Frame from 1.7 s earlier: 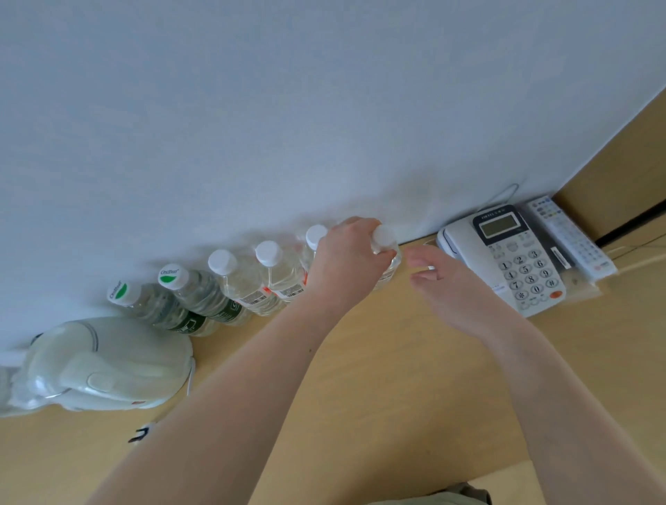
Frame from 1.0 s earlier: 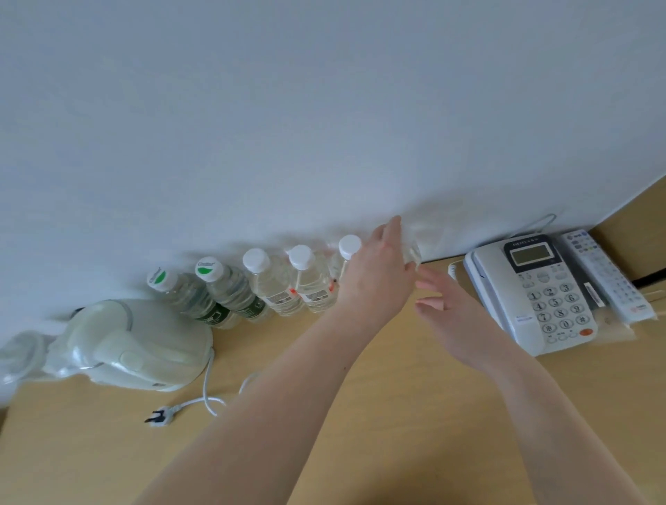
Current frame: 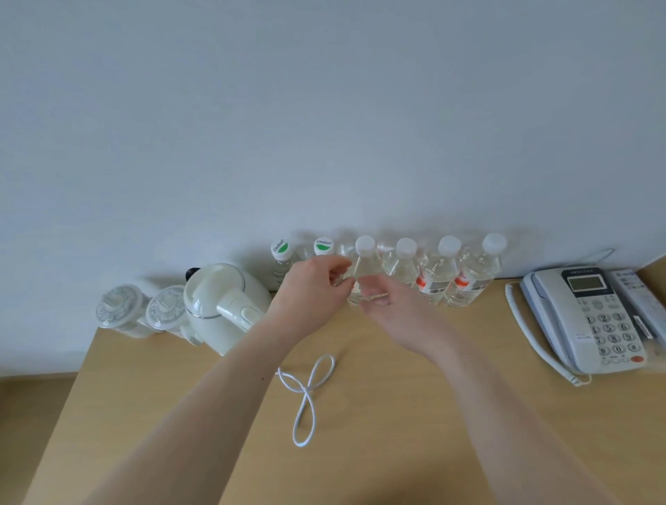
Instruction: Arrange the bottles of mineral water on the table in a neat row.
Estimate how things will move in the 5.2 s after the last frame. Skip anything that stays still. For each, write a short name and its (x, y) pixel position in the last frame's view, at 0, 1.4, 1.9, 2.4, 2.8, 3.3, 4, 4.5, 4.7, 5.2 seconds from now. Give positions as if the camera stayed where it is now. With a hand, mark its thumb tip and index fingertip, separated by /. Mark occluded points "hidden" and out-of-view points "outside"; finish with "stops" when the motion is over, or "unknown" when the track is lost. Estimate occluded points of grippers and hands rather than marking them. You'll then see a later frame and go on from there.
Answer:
green-label water bottle: (282, 268) (282, 268) (282, 268) (282, 268) (282, 268) (282, 268) (293, 279) (291, 279) (291, 283) (284, 259)
green-label water bottle: (324, 255) (325, 276) (325, 276) (326, 277) (325, 277) (325, 277) (327, 282) stops
left hand: (349, 278)/(348, 262) (320, 252)/(337, 235) (320, 253)/(335, 244) (335, 250)/(331, 234) (311, 249)/(321, 243) (313, 244)/(333, 244) (284, 256)/(292, 238) (281, 253)/(291, 235) (288, 255)/(297, 236) (354, 253)/(354, 227)
right hand: (361, 299)/(356, 275) (351, 282)/(348, 263) (356, 285)/(352, 268) (359, 286)/(354, 268) (360, 286)/(354, 268) (357, 290)/(352, 273) (350, 295)/(346, 278) (344, 291)/(339, 273) (342, 287)/(336, 269) (369, 287)/(361, 270)

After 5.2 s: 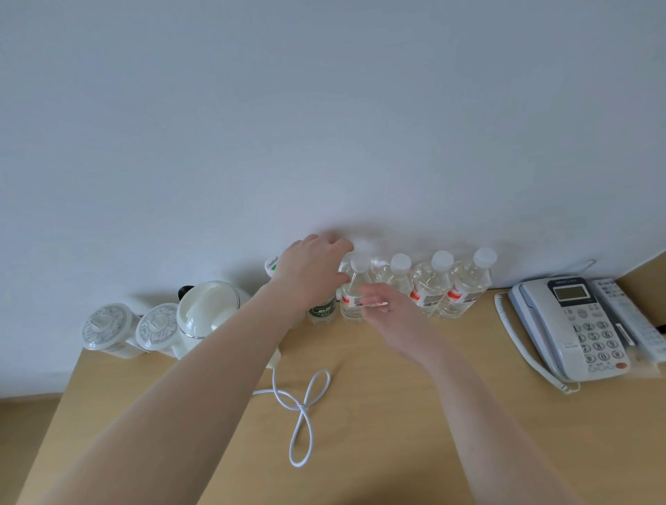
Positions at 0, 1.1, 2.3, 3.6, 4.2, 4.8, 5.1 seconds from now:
red-label water bottle: (355, 289) (358, 295) (359, 294) (360, 266) stops
red-label water bottle: (393, 278) (393, 278) (393, 278) (393, 278) (391, 293) stops
left hand: (349, 269)/(348, 243) (372, 263)/(362, 244) (371, 265)/(365, 246) (377, 263)/(380, 244) (393, 260)/(405, 252) (375, 252)/(405, 255) (373, 251)/(406, 254)
right hand: (365, 303)/(356, 285) (381, 311)/(373, 293) (381, 308)/(375, 291) (408, 316)/(398, 300) (418, 317)/(408, 300) (419, 318)/(409, 300) (420, 322)/(411, 303)

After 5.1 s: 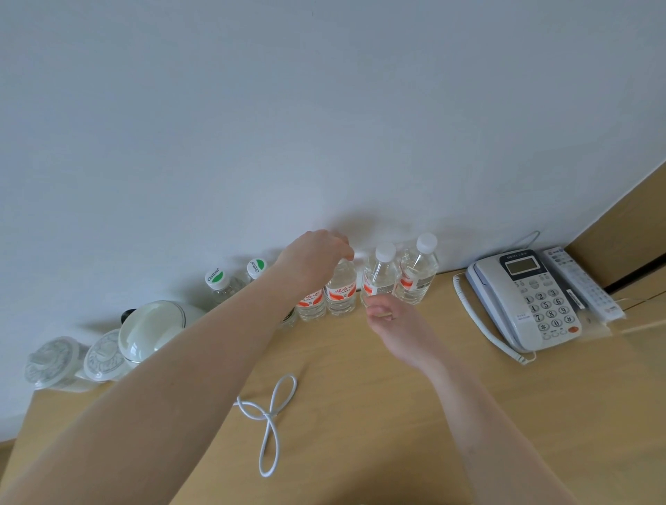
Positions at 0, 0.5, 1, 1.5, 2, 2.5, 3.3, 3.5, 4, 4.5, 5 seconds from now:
red-label water bottle: (380, 274) (380, 274) (381, 285) (379, 282) (383, 280) (379, 280) (389, 289) (389, 289) (389, 289) (383, 279) (376, 278)
red-label water bottle: (417, 271) (417, 271) (417, 271) (417, 271) (417, 271) (417, 271) (417, 273) (411, 275) (408, 273) (406, 274) (403, 268)
left hand: (316, 250)/(351, 249) (385, 260)/(383, 229) (391, 255)/(392, 241) (378, 254)/(389, 240) (382, 251)/(388, 238) (368, 246)/(384, 240) (435, 245)/(424, 235) (424, 243)/(421, 236) (402, 237)/(421, 235) (391, 253)/(387, 231) (356, 250)/(372, 237)
right hand: (371, 315)/(362, 297) (384, 312)/(374, 296) (398, 294)/(388, 278) (398, 295)/(387, 281) (404, 307)/(391, 291) (407, 312)/(392, 294) (425, 310)/(410, 290) (436, 310)/(421, 290) (432, 310)/(417, 292) (420, 263)/(431, 239) (404, 272)/(412, 240)

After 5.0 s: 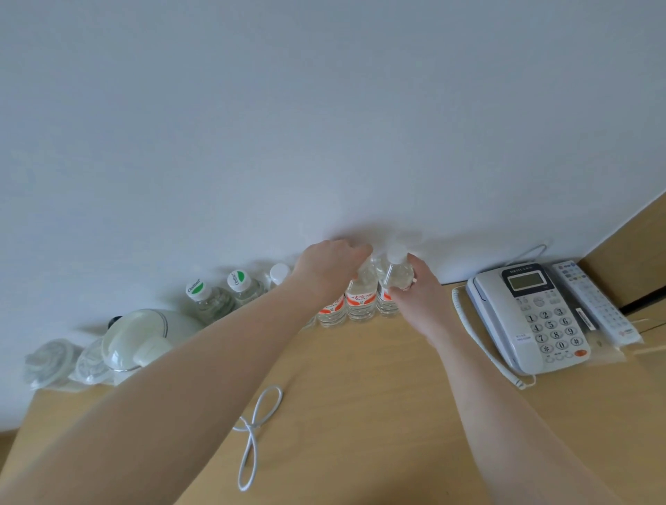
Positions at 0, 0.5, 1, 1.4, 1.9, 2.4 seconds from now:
green-label water bottle: (248, 291) (248, 291) (248, 291) (248, 291) (226, 322) (222, 325)
red-label water bottle: (282, 280) (282, 280) (293, 306) (289, 304) stops
red-label water bottle: (331, 308) (328, 301) (324, 293) stops
left hand: (341, 263)/(359, 250) (317, 272)/(324, 270) (310, 281)/(304, 256) (284, 281)/(283, 268) (244, 285)/(252, 267) (242, 285)/(250, 263)
right hand: (392, 287)/(403, 253) (380, 287)/(405, 259) (380, 290)/(414, 272) (354, 321)/(364, 311) (312, 336)/(326, 318) (290, 336)/(299, 318)

